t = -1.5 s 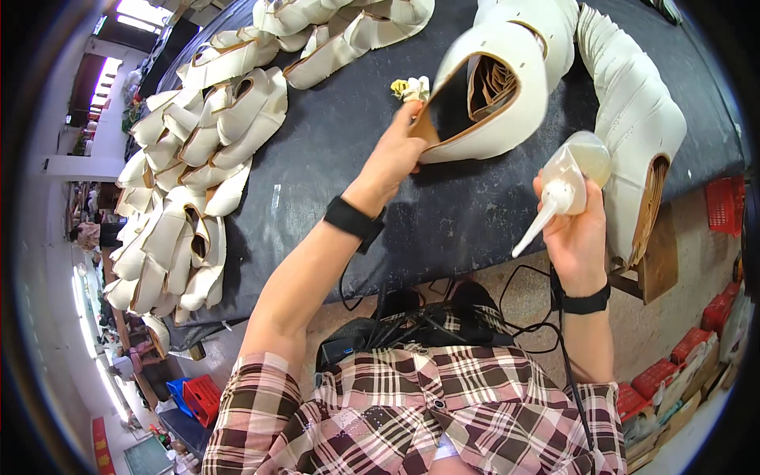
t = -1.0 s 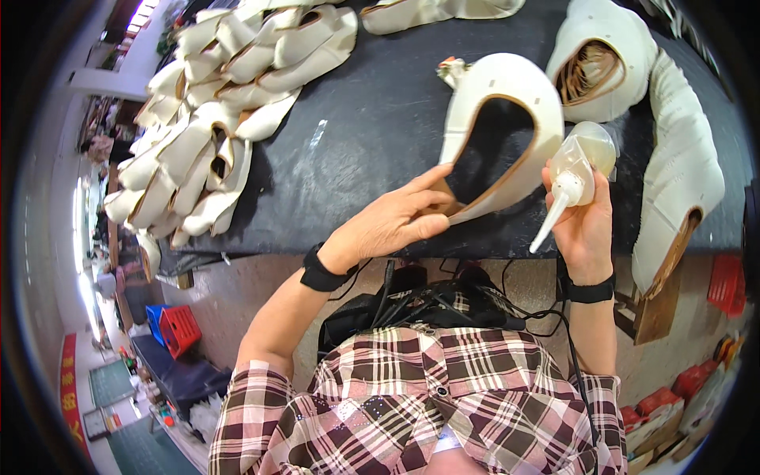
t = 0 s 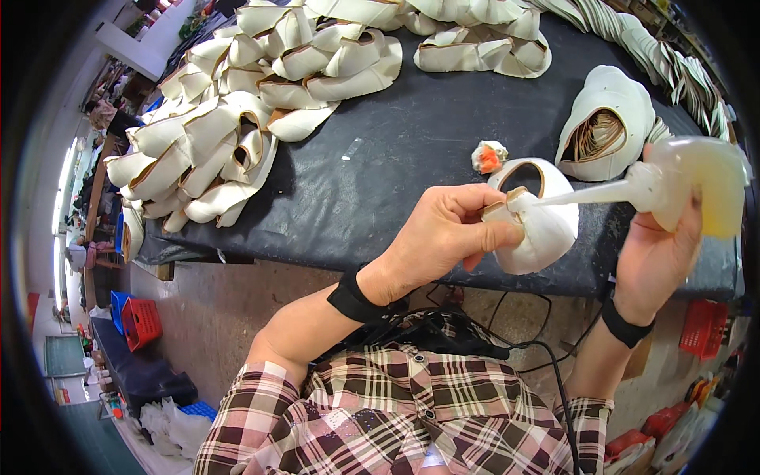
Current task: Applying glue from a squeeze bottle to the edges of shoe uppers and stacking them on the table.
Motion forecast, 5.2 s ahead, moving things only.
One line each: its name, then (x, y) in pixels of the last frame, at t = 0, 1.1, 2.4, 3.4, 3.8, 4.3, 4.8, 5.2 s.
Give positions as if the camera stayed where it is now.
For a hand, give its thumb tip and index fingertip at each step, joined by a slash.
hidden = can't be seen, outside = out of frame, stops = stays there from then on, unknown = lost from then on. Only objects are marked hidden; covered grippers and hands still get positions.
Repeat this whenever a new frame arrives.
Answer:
translucent glue squeeze bottle: (683, 186) (630, 158) (609, 190) (554, 189) (589, 232) (610, 242) (592, 209) (532, 250)
white shoe upper with brown lining: (534, 216) (522, 188) (525, 155) hidden hidden hidden hidden hidden
white shoe upper with brown lining: (606, 131) (606, 131) (606, 131) (606, 131) (606, 131) (618, 164) (535, 159) (522, 163)
left hand: (518, 232)/(520, 222) (513, 222)/(519, 208) (496, 164)/(502, 136) outside (549, 154)/(569, 156) (582, 188)/(587, 174) (518, 164)/(510, 144) (521, 194)/(525, 181)
right hand: (692, 200)/(686, 160) (643, 165)/(628, 140) (623, 200)/(599, 180) (566, 192)/(543, 185) (606, 239)/(578, 226) (626, 245)/(595, 221) (608, 220)/(582, 198) (549, 241)/(517, 227)

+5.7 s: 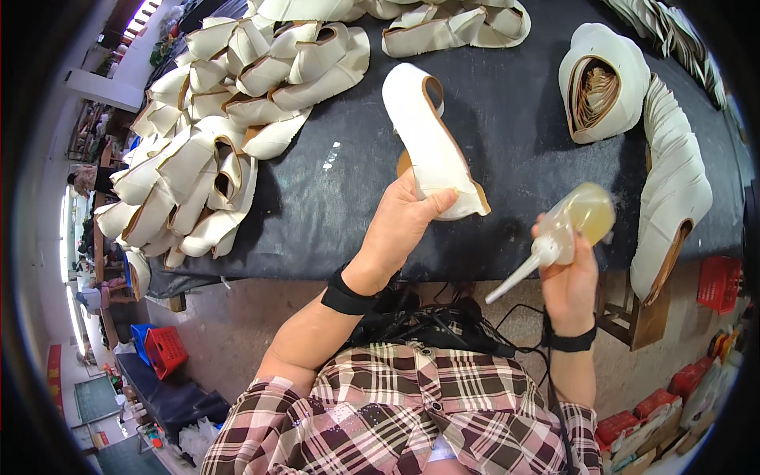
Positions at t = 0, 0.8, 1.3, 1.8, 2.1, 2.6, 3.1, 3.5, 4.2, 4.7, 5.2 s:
translucent glue squeeze bottle: (575, 222) (545, 91) (532, 101) (548, 107) (551, 104) (555, 108) (551, 113) (550, 110) (503, 135) (514, 150) (534, 141)
white shoe upper with brown lining: (435, 145) (370, 179) (376, 179) (379, 177) (382, 176) (386, 172) (397, 171) (388, 160) (235, 114) outside hidden
left hand: (453, 192)/(453, 178) (356, 196)/(364, 169) (365, 199)/(369, 166) (366, 188)/(374, 161) (369, 185)/(377, 155) (370, 178)/(380, 152) (383, 172)/(394, 152) (380, 168)/(391, 141) (157, 139)/(214, 82) outside (402, 85)/(426, 67)
right hand: (584, 230)/(563, 211) (555, 95)/(541, 71) (541, 105)/(530, 81) (560, 109)/(548, 88) (559, 107)/(548, 85) (563, 112)/(551, 92) (561, 116)/(547, 96) (562, 118)/(532, 102) (516, 132)/(489, 138) (526, 149)/(497, 153) (552, 142)/(520, 138)

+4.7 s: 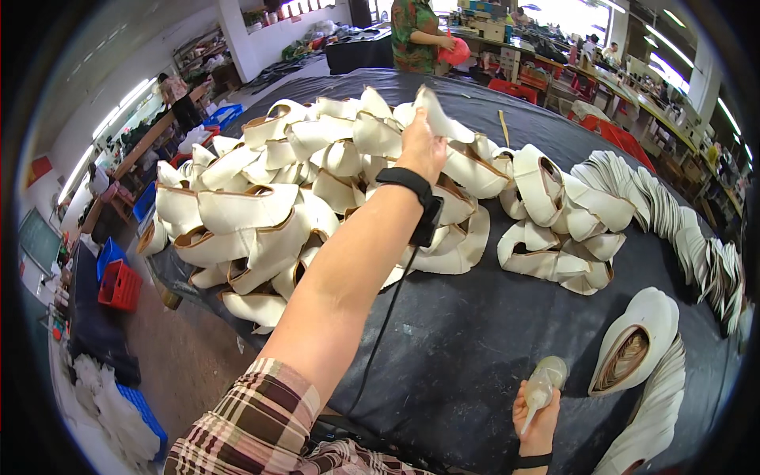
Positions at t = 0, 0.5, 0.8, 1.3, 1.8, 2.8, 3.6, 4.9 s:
translucent glue squeeze bottle: (545, 382) (564, 386) (590, 447) (587, 464) (592, 429) (546, 429) (628, 393) (616, 373)
white shoe upper with brown lining: (633, 347) (633, 347) (633, 347) (633, 347) (604, 380) (527, 366) (470, 376) (485, 382)
white shoe upper with brown lining: hidden hidden hidden hidden (637, 374) (562, 397) stops
left hand: (418, 106)/(431, 106) (527, 354)/(541, 331) (559, 409)/(574, 386) (583, 380)/(596, 376) (553, 390)/(569, 385) (488, 436)/(493, 414) (462, 410)/(476, 365) (482, 421)/(493, 372)
right hand: (554, 385)/(532, 379) (576, 390)/(556, 379) (601, 453)/(589, 439) (594, 470)/(585, 459) (603, 434)/(588, 417) (554, 434)/(540, 417) (628, 405)/(626, 368) (621, 382)/(617, 358)

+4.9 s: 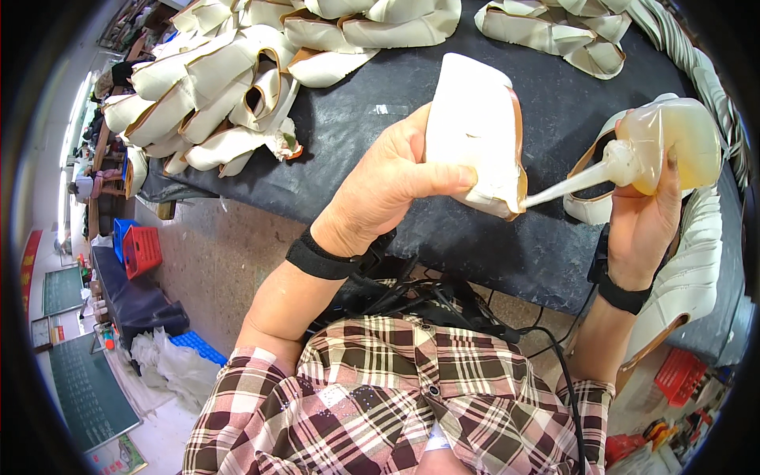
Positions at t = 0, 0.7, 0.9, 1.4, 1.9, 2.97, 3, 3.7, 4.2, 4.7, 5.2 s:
translucent glue squeeze bottle: (663, 147) (667, 157) (667, 164) (660, 161) (647, 145) (530, 157) (531, 163) (634, 190) (686, 261) (636, 216) (577, 202)
white shoe upper with brown lining: (476, 133) (477, 132) (477, 132) (488, 136) (479, 117) hidden hidden hidden hidden hidden hidden
white shoe upper with brown lining: (597, 172) (597, 172) (597, 172) (597, 172) (597, 172) (597, 172) (597, 172) (597, 172) (597, 172) (581, 147) (516, 134)
right hand: (673, 160)/(658, 128) (677, 168)/(668, 133) (675, 176)/(663, 142) (669, 173)/(655, 142) (658, 156)/(632, 121) (521, 158)/(512, 144) (523, 164)/(516, 150) (651, 207)/(616, 178) (695, 278)/(685, 241) (652, 229)/(616, 201) (598, 211)/(566, 192)

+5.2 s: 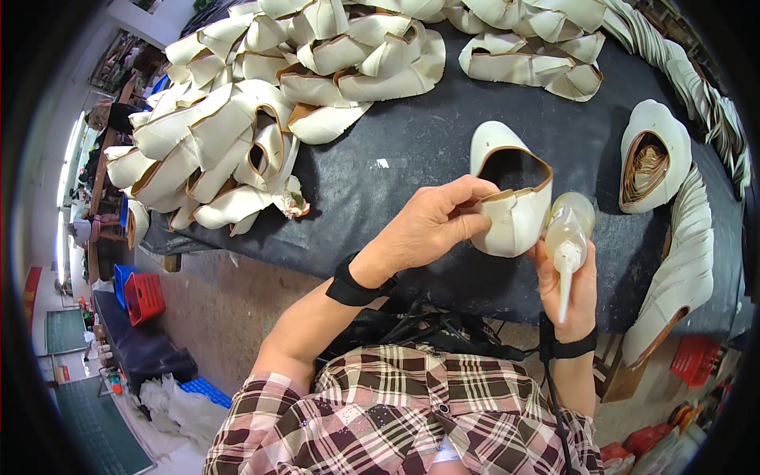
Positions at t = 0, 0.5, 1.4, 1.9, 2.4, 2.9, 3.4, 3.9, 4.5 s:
translucent glue squeeze bottle: (569, 233) (575, 217) (658, 166) (647, 158) (646, 162) (645, 162) (643, 163) (635, 163) (593, 159)
white shoe upper with brown lining: (511, 190) (508, 172) (496, 178) (498, 185) (500, 184) (501, 185) (501, 185) (495, 175) outside
left hand: (488, 228)/(498, 202) (485, 257)/(484, 229) (498, 201)/(492, 163) (498, 193)/(491, 162) (502, 188)/(496, 158) (504, 186)/(496, 157) (502, 185)/(496, 159) (499, 178)/(493, 152) outside
right hand: (589, 237)/(558, 225) (591, 229)/(564, 206) (668, 175)/(658, 147) (652, 164)/(643, 141) (653, 170)/(642, 147) unknown

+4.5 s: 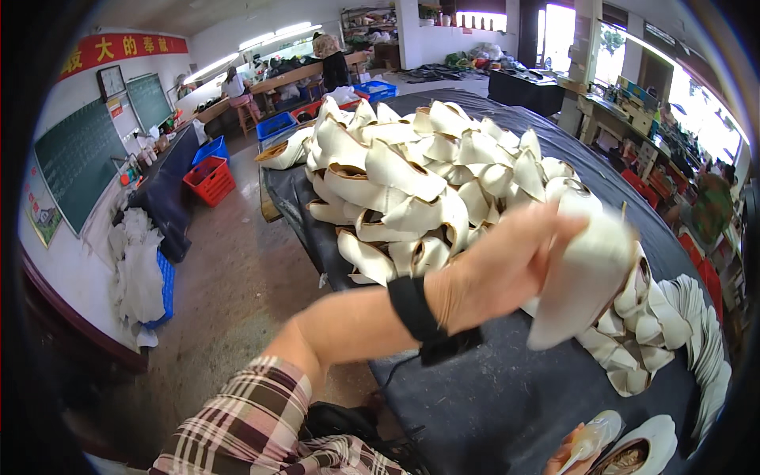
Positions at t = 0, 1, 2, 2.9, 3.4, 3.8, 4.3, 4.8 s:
translucent glue squeeze bottle: (594, 437) (537, 420) outside outside outside (558, 449) (522, 414) (628, 451)
white shoe upper with brown lining: (584, 273) (378, 80) hidden hidden hidden hidden hidden hidden
white shoe upper with brown lining: (639, 451) (639, 451) (639, 451) (628, 465) (592, 412) (536, 394) (518, 380) (514, 402)
white shoe upper with brown lining: hidden hidden hidden hidden (619, 440) (583, 423) stops
left hand: (578, 211)/(589, 219) (356, 70)/(360, 66) (397, 72)/(408, 76) (599, 459)/(594, 465) (570, 385)/(572, 386) (502, 329)/(519, 355) (496, 365)/(508, 368) (509, 411)/(521, 394)
right hand: (600, 439)/(590, 425) (521, 426)/(522, 418) outside outside outside (565, 460)/(554, 436) (534, 424)/(516, 405) (625, 465)/(635, 440)

